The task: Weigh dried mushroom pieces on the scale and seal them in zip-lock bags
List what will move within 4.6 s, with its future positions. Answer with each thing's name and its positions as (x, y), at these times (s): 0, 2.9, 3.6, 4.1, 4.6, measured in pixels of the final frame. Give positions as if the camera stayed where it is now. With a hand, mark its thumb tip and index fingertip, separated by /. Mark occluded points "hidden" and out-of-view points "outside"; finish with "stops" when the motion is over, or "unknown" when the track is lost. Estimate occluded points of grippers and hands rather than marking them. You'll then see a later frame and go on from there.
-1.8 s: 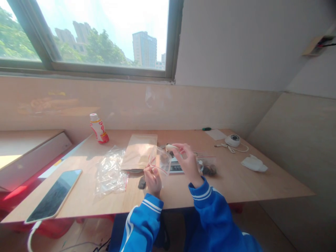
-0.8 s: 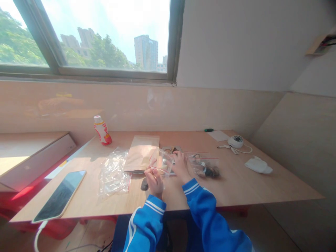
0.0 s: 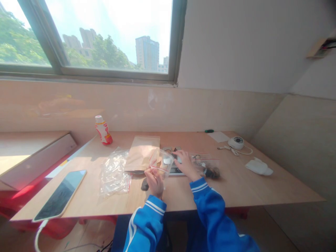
clear zip-lock bag with red seal: (162, 163) (160, 167) (160, 168) (166, 167) (171, 169)
left hand: (154, 169)/(154, 171) (157, 170)/(153, 164) (158, 171)/(154, 166) (154, 168)/(153, 165) (156, 163)/(159, 161)
right hand: (176, 158)/(172, 153) (175, 154)/(174, 151) (171, 153)/(168, 150) (166, 167)/(172, 154) (182, 162)/(180, 157)

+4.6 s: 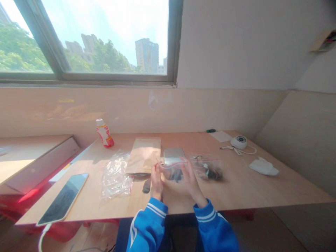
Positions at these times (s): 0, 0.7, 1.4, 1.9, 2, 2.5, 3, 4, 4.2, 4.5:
clear zip-lock bag with red seal: (172, 171) (178, 176) stops
left hand: (157, 165)/(160, 163) (163, 166)/(163, 168) (162, 167)/(161, 168) (162, 167)/(162, 168) (162, 167)/(162, 168) (165, 168)/(164, 167) (167, 168)/(166, 167) stops
right hand: (183, 164)/(181, 159) (191, 167)/(189, 168) (193, 167)/(189, 168) (194, 168)/(191, 169) (194, 168)/(192, 170) (196, 168)/(194, 170) (194, 169)/(192, 169) stops

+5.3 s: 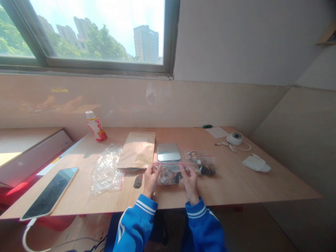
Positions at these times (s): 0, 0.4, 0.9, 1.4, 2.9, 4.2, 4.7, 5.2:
left hand: (161, 166)/(160, 165) (162, 166)/(161, 165) (161, 166)/(160, 167) (160, 166)/(159, 166) (163, 167)/(162, 167) (164, 169)/(163, 168) (168, 169)/(165, 167) (168, 170)/(166, 170)
right hand: (181, 166)/(180, 166) (181, 165)/(180, 167) (181, 166)/(180, 166) (175, 168)/(174, 168) (177, 167)/(177, 167) (175, 169)/(175, 170) (174, 170)/(174, 168) (174, 170)/(174, 171)

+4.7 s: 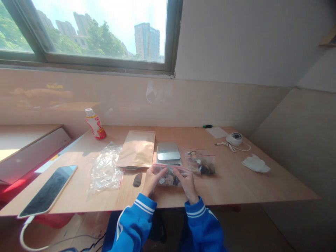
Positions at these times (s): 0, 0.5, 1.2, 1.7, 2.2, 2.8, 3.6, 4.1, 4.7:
clear zip-lock bag with red seal: (169, 176) (169, 176) (169, 177) (169, 177) (169, 177) (170, 175) (170, 176) (198, 180) (203, 171)
left hand: (167, 169)/(165, 166) (167, 169)/(166, 169) (168, 170)/(167, 168) (169, 170)/(168, 170) (169, 170)/(168, 171) (164, 166)/(166, 167) (154, 162)/(158, 174) (155, 163)/(163, 168) (157, 166)/(162, 171)
right hand: (174, 169)/(173, 167) (173, 169)/(174, 170) (173, 169)/(172, 170) (172, 170)/(172, 170) (174, 169)/(171, 169) (184, 165)/(175, 166) (188, 164)/(179, 171) (214, 166)/(206, 169) (198, 173)/(203, 163)

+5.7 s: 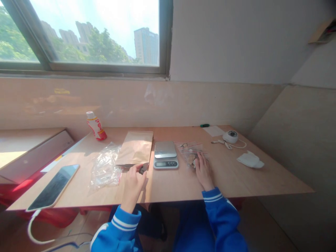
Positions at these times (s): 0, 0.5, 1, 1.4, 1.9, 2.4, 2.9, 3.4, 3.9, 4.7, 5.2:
dark flat mushroom piece: (141, 171) (164, 150) stops
left hand: (145, 171)/(142, 166) (164, 152)/(163, 148) (132, 172)/(135, 166) (132, 168)/(134, 169) (134, 169)/(135, 172) unknown

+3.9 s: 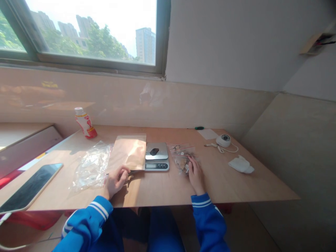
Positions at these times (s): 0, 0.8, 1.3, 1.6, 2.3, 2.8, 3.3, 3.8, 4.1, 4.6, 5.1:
small brown mushroom piece: hidden hidden (131, 176) (131, 178) (135, 174) (143, 176) (153, 155) stops
left hand: (126, 171)/(128, 174) (166, 153)/(163, 147) (129, 176)/(130, 175) (128, 180)/(126, 174) (131, 181)/(132, 173) (140, 180)/(142, 175) (151, 156)/(152, 155) (138, 168)/(142, 167) (122, 179)/(126, 174) (126, 174)/(127, 175) (126, 173)/(130, 172)

